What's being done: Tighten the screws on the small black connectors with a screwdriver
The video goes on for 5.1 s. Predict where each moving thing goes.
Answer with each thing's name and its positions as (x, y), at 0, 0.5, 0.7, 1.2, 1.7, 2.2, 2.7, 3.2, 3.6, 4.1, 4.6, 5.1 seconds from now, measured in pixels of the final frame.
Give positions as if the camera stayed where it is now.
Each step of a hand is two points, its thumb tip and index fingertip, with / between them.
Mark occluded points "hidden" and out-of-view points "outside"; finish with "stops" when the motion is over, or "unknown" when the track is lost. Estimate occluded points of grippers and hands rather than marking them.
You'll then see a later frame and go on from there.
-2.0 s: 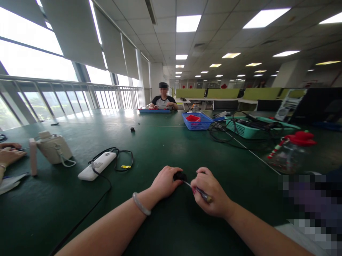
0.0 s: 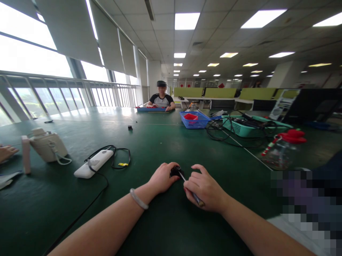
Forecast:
small screwdriver: (191, 190) (193, 189) (194, 189) (196, 183) (193, 190) (194, 187) (190, 193) (190, 195) (189, 193) (195, 186) (192, 190) (197, 177)
right hand: (187, 187)/(186, 191) (189, 187)/(188, 191) (190, 186)/(189, 190) (192, 182)/(191, 184) (187, 188)/(187, 191) (188, 185)/(189, 188) (185, 192)/(187, 195) (184, 195)/(186, 197) (184, 192)/(186, 194) (189, 185)/(190, 188) (186, 188)/(186, 190) (192, 174)/(193, 178)

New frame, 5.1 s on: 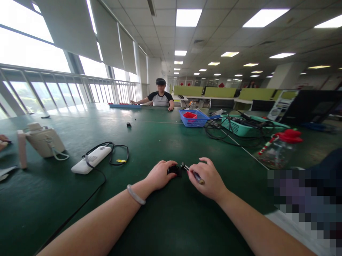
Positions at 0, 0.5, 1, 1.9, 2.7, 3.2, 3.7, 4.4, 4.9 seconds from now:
small screwdriver: (194, 174) (195, 171) (194, 176) (186, 183) (196, 170) (197, 171) (197, 173) (199, 168) (200, 168)
small black connector insert: (183, 166) (185, 162) (185, 162) (185, 162) (185, 162) (185, 162) (185, 162) (185, 162) (182, 174)
left hand: (175, 174)/(177, 164) (175, 176)/(178, 166) (175, 177)/(177, 166) (177, 178)/(178, 166) (177, 178)/(179, 167) (177, 178)/(180, 167) (177, 174)/(179, 165) (168, 167)/(169, 169) (181, 178)/(180, 161)
right hand: (190, 171)/(190, 175) (189, 167)/(192, 174) (187, 171)/(192, 178) (180, 182)/(183, 185) (193, 166)/(192, 173) (193, 165)/(192, 174) (191, 169)/(191, 176) (196, 163)/(195, 170) (197, 161)/(197, 171)

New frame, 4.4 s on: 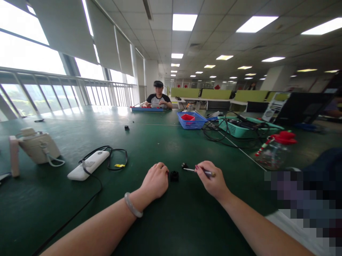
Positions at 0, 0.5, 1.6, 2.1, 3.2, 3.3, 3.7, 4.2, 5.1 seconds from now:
black connector housing: (174, 176) (176, 178) (130, 225) (125, 218) (128, 222) (128, 224) (126, 230) (126, 230) (127, 234)
small black connector insert: (184, 166) (182, 178) (133, 220) (122, 204) (123, 202) (123, 202) (122, 203) (131, 215) hidden
left hand: (168, 171)/(169, 173) (182, 182)/(180, 165) (132, 231)/(141, 224) (118, 207)/(124, 195) (125, 230)/(135, 212) (126, 231)/(135, 212) (117, 209)/(123, 195) (122, 231)/(131, 206) (135, 232)/(131, 210)

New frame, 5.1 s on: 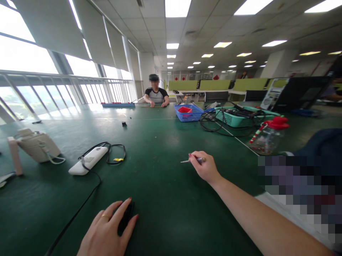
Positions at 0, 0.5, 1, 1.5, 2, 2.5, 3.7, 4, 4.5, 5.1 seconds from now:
small screwdriver: (193, 160) (191, 158) (187, 155) (183, 160) (182, 168) (182, 170) (179, 177) (180, 174) stops
black connector housing: (126, 218) (170, 183) (174, 161) (172, 160) stops
left hand: (133, 215)/(129, 198) (165, 184)/(177, 175) (173, 163)/(178, 151) (173, 163)/(173, 156) (173, 163)/(173, 156) (172, 163)/(173, 155) (171, 162)/(172, 156) (171, 163)/(172, 156) (171, 163)/(172, 156) (171, 163)/(173, 154)
right hand: (190, 155)/(191, 164) (187, 156)/(186, 160) (185, 158)/(182, 154) (184, 163)/(180, 161) (179, 169)/(179, 168) (178, 171)/(178, 170) (175, 177)/(176, 177) (176, 174)/(177, 176) stops

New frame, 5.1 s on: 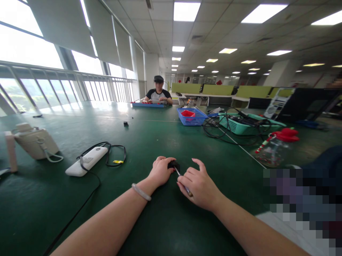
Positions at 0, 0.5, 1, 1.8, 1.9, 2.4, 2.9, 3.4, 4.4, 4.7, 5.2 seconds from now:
small screwdriver: (183, 182) (183, 182) (184, 181) (184, 181) (184, 181) (185, 181) (185, 182) (183, 183) (183, 184) (183, 181) (191, 167)
right hand: (180, 181)/(180, 184) (180, 183)/(180, 184) (180, 181)/(180, 183) (180, 180)/(180, 182) (180, 180)/(181, 182) (181, 178)/(183, 181) (180, 180)/(181, 183) (179, 183)/(180, 186) (178, 184)/(179, 187) (179, 180)/(180, 183) (186, 166)/(186, 169)

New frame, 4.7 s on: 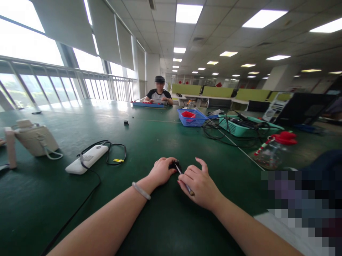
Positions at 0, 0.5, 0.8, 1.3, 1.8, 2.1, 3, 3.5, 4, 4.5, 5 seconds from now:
small screwdriver: (184, 181) (192, 167) (203, 156) (195, 167) (195, 165) (195, 165) (187, 168) (185, 173) (187, 171) (189, 167) (191, 169)
left hand: (174, 170)/(177, 161) (175, 170)/(176, 160) (177, 173)/(177, 159) (177, 173)/(178, 164) (176, 174)/(178, 162) (176, 174)/(178, 163) (177, 173)/(179, 161) (179, 175)/(179, 164) (177, 175)/(178, 163) (178, 174)/(179, 164) (174, 165)/(179, 156)
right hand: (180, 180)/(181, 183) (187, 167)/(187, 169) (201, 157)/(201, 155) (197, 161)/(194, 168) (194, 162)/(194, 165) (194, 162)/(193, 165) (191, 170)/(183, 164) (187, 175)/(181, 170) (188, 172)/(185, 169) (189, 168)/(186, 162) (193, 172)/(190, 171)

